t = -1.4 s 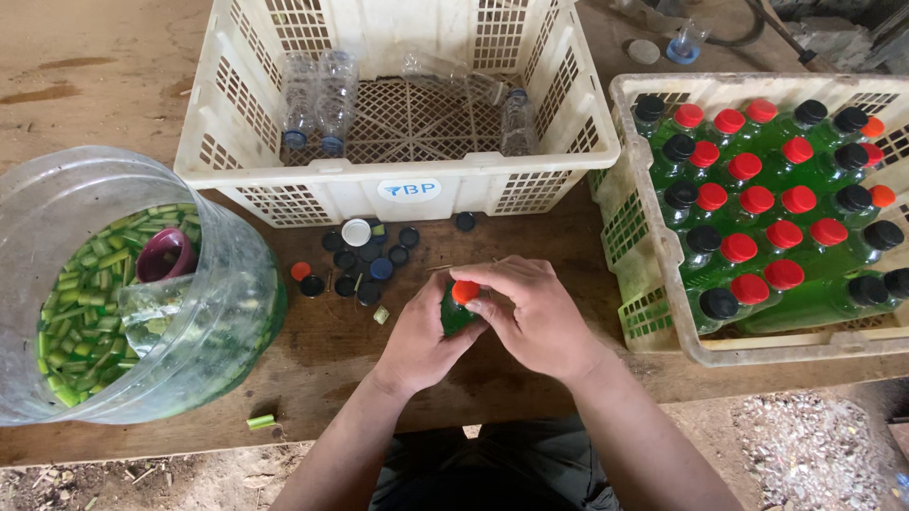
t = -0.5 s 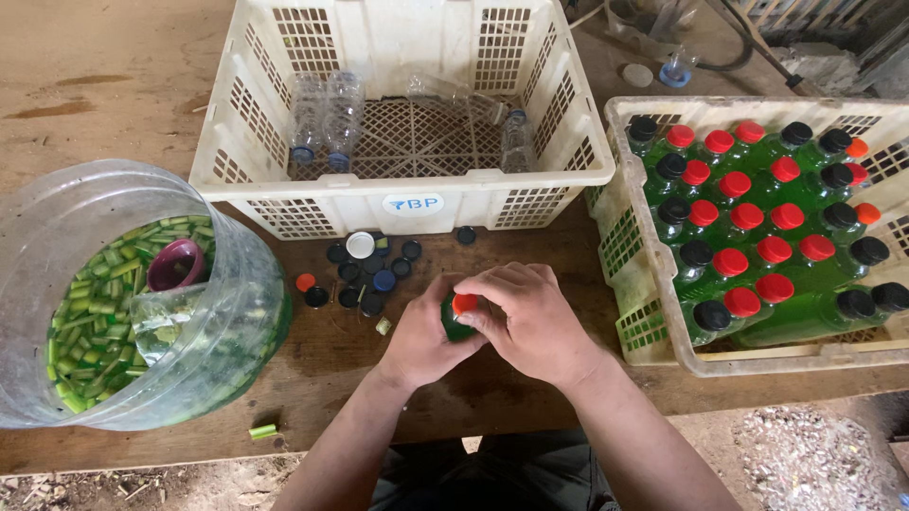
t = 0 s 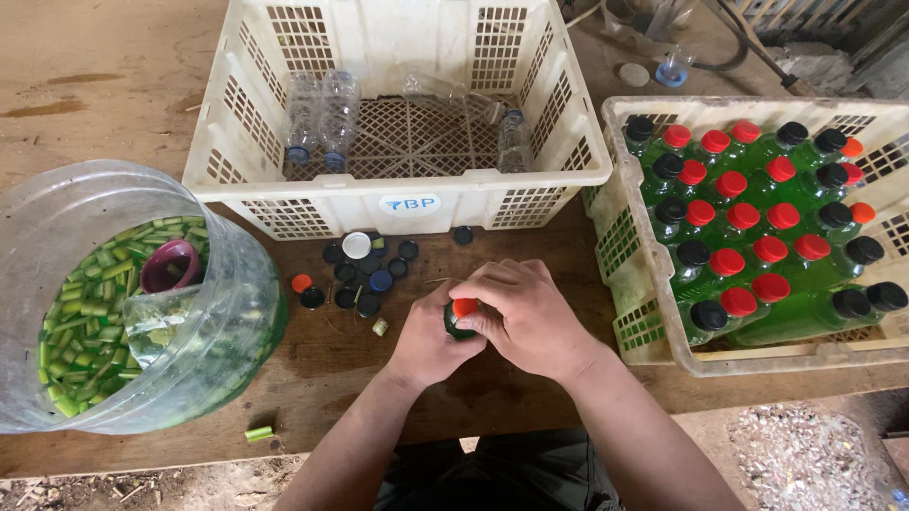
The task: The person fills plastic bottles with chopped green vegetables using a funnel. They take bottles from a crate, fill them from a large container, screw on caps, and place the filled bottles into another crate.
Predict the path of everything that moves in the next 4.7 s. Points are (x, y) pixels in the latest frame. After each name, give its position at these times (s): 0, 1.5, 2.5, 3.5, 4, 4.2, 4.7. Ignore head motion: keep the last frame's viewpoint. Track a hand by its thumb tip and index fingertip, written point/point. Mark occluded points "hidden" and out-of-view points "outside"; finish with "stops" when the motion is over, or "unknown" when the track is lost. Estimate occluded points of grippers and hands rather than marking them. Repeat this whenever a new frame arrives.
green-filled bottle with orange cap: (459, 321) (524, 365) outside (822, 254) (833, 255) stops
left hand: (483, 335)/(473, 301) (533, 372)/(527, 335) (833, 227)/(862, 161) (756, 225)/(765, 180) (846, 221)/(855, 176) (865, 230)/(878, 173) (582, 133)/(573, 80)
right hand: (460, 324)/(456, 296) (504, 368)/(543, 358) outside (823, 248)/(822, 241) (851, 240)/(882, 206) (882, 234)/outside (701, 163)/(720, 113)

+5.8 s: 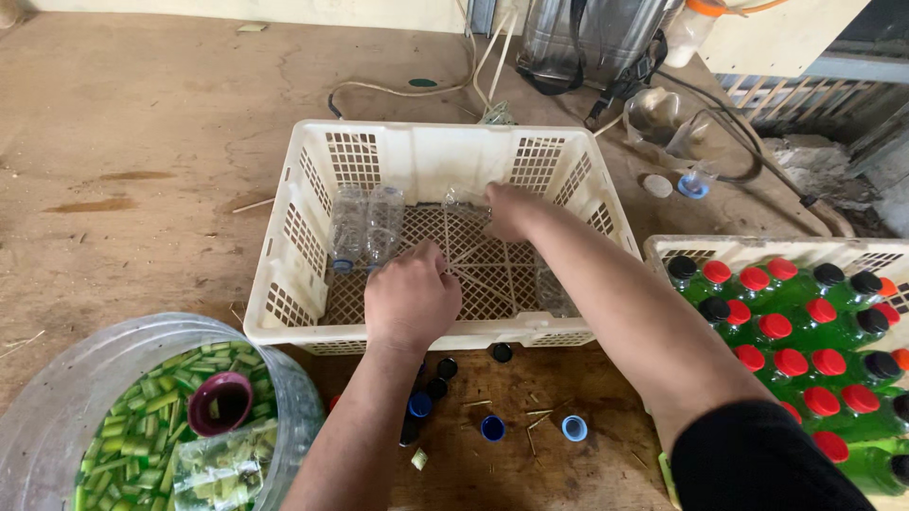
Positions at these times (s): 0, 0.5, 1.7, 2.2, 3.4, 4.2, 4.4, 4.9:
clear bottle with blue neck ring: (551, 287) (551, 287) (551, 287) (511, 254) (443, 233) (393, 216) (350, 214) (311, 342)
clear empty plastic bottle: (470, 203) (477, 225) (479, 208) (479, 208) (479, 208) (482, 218) (471, 207) (465, 210)
left hand: (436, 276)/(435, 271) (433, 268)/(434, 266) (334, 250)/(321, 238) (348, 249)/(332, 240) (443, 265)/(416, 259) (386, 219)/(371, 211) (345, 231)/(326, 214) (330, 366)/(256, 315)
right hand: (490, 233)/(490, 199) (476, 240)/(486, 206) (509, 260)/(515, 217) (496, 205)/(497, 204) (456, 195)/(442, 187) (505, 235)/(513, 239) (500, 212)/(510, 211) (512, 206)/(508, 184)

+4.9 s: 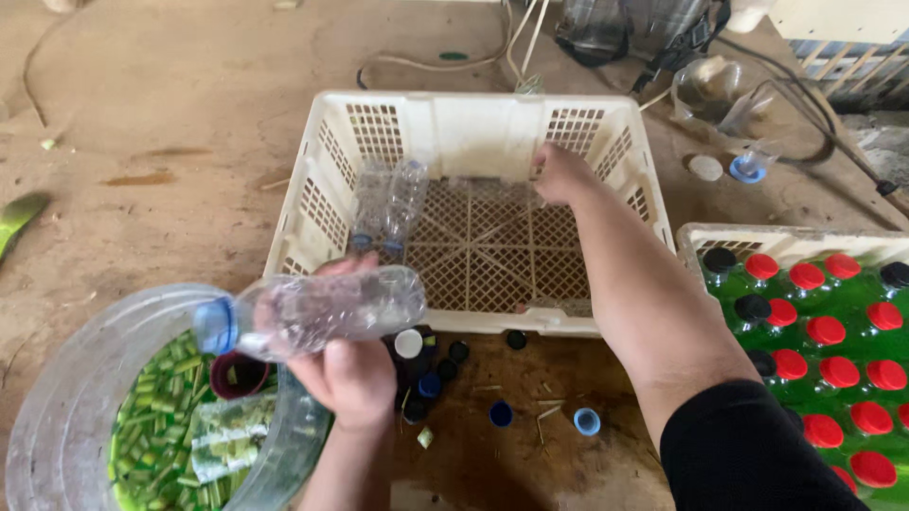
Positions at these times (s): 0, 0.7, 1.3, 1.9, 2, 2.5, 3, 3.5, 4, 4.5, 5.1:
clear bottle with blue neck ring: (315, 309) outside outside outside outside outside outside outside outside outside (18, 453)
purple funnel: (241, 372) (241, 372) hidden hidden hidden hidden hidden hidden (237, 379) (113, 390) (60, 362)
clear cut-bottle scoop: (232, 436) (232, 436) (232, 436) (234, 423) (230, 424) (197, 394) (195, 412) (258, 442) stops
left hand: (337, 335)/(268, 283) outside (54, 406)/outside (43, 411)/outside (48, 406)/outside (34, 403)/outside (16, 408)/outside (12, 411)/outside (25, 400)/outside (33, 401)/outside (109, 428)/(2, 386)
right hand: (539, 187)/(536, 164) (421, 144)/(425, 132) (230, 474)/(187, 388) (265, 467)/(208, 360) (263, 452)/(195, 360) (198, 365)/(193, 367) (190, 400)/(144, 411) (247, 349)/(239, 351) (243, 359)/(247, 354) (144, 383)/(141, 375) (83, 334)/(74, 317)

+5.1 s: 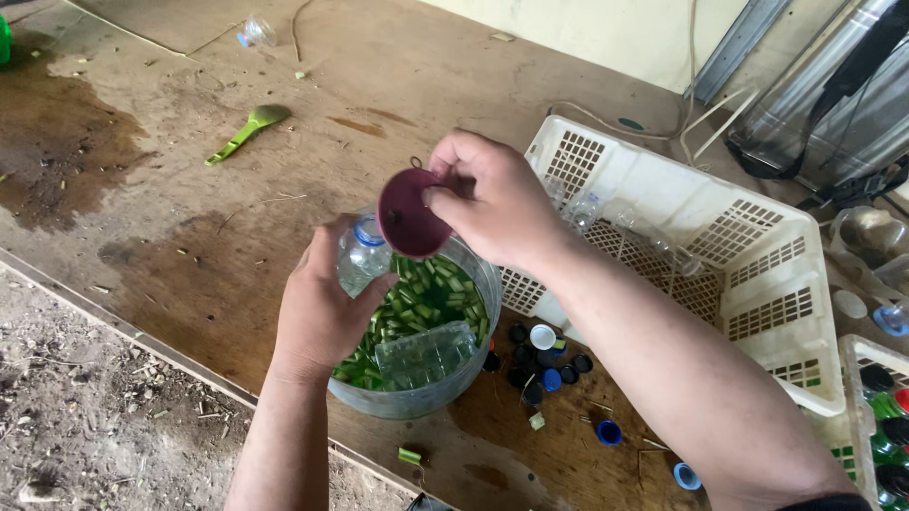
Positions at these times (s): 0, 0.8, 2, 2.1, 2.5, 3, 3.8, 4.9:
clear bottle with blue neck ring: (364, 263) (325, 255) (326, 255) (327, 254) (325, 255) (323, 251) (359, 273) (353, 272)
purple funnel: (418, 213) (313, 182) (328, 181) (330, 182) (321, 182) (305, 180) (361, 208) (356, 205)
clear cut-bottle scoop: (425, 355) (400, 356) (409, 322) (412, 326) (395, 334) (424, 259) (422, 174) (437, 167)
left hand: (392, 277)/(356, 216) (364, 257)/(303, 203) (364, 257)/(303, 196) (363, 256)/(303, 197) (357, 257)/(299, 202) (353, 253)/(304, 205) (379, 280)/(351, 217) (374, 280)/(343, 221)
right hand: (430, 202)/(434, 188) (425, 377)/(394, 325) (440, 313)/(411, 306) (444, 319)/(407, 319) (417, 351)/(382, 319) (433, 284)/(406, 233) (441, 197)/(419, 135) (436, 199)/(434, 129)

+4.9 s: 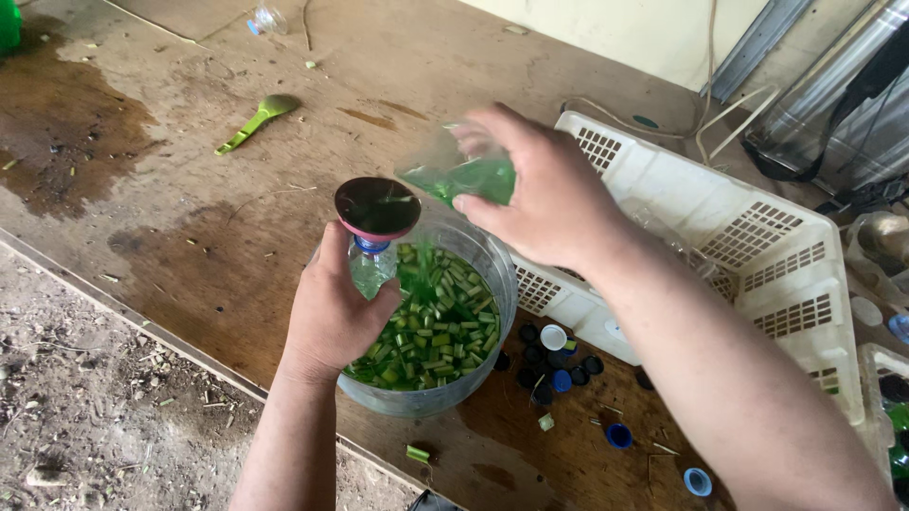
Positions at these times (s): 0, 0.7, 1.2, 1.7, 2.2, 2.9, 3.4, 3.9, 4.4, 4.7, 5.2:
clear cut-bottle scoop: (459, 170) (440, 259) (444, 258) (439, 251) (434, 254) (441, 249) stops
left hand: (393, 282)/(364, 223) (394, 275)/(358, 204) (400, 272)/(363, 207) (405, 271)/(364, 202) (406, 269)/(361, 201) (408, 268)/(361, 200) (410, 268)/(367, 204) (412, 272)/(369, 195) (413, 280)/(371, 206) (412, 284)/(365, 213) (412, 288)/(369, 222)
right hand: (457, 203)/(457, 133) (431, 269)/(456, 224) (434, 264)/(464, 221) (432, 271)/(459, 228) stops

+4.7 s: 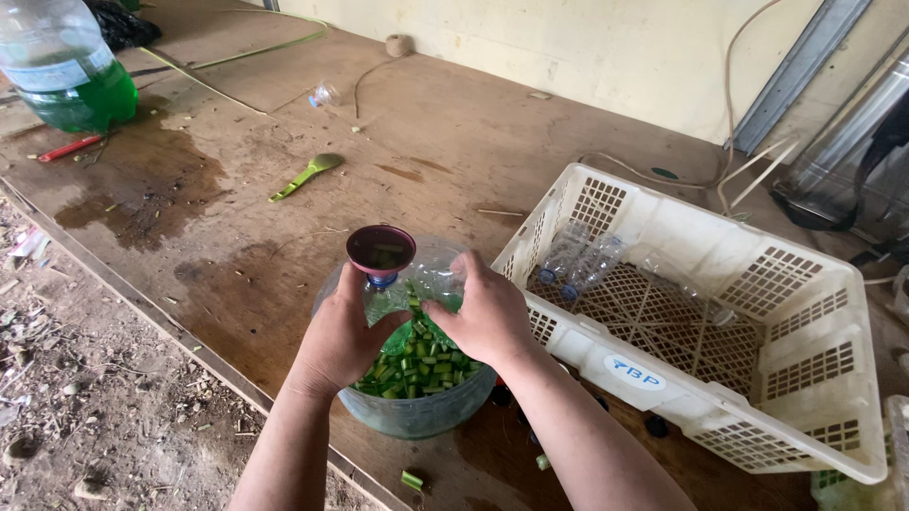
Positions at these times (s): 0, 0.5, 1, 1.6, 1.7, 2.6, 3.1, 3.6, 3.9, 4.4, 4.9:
clear cut-bottle scoop: (436, 284) (440, 283) (440, 283) (443, 285) (442, 285) (444, 237) (448, 225) (455, 221) (449, 230) (451, 235) (456, 277)
right hand: (427, 304)/(457, 267) (428, 305)/(458, 267) (429, 304)/(459, 265) (428, 306)/(459, 267) (430, 308)/(459, 269) (457, 250)/(445, 208) (459, 257)/(434, 214) (455, 241)/(433, 220) (452, 236)/(432, 222) (449, 256)/(460, 205) (434, 293)/(467, 257)

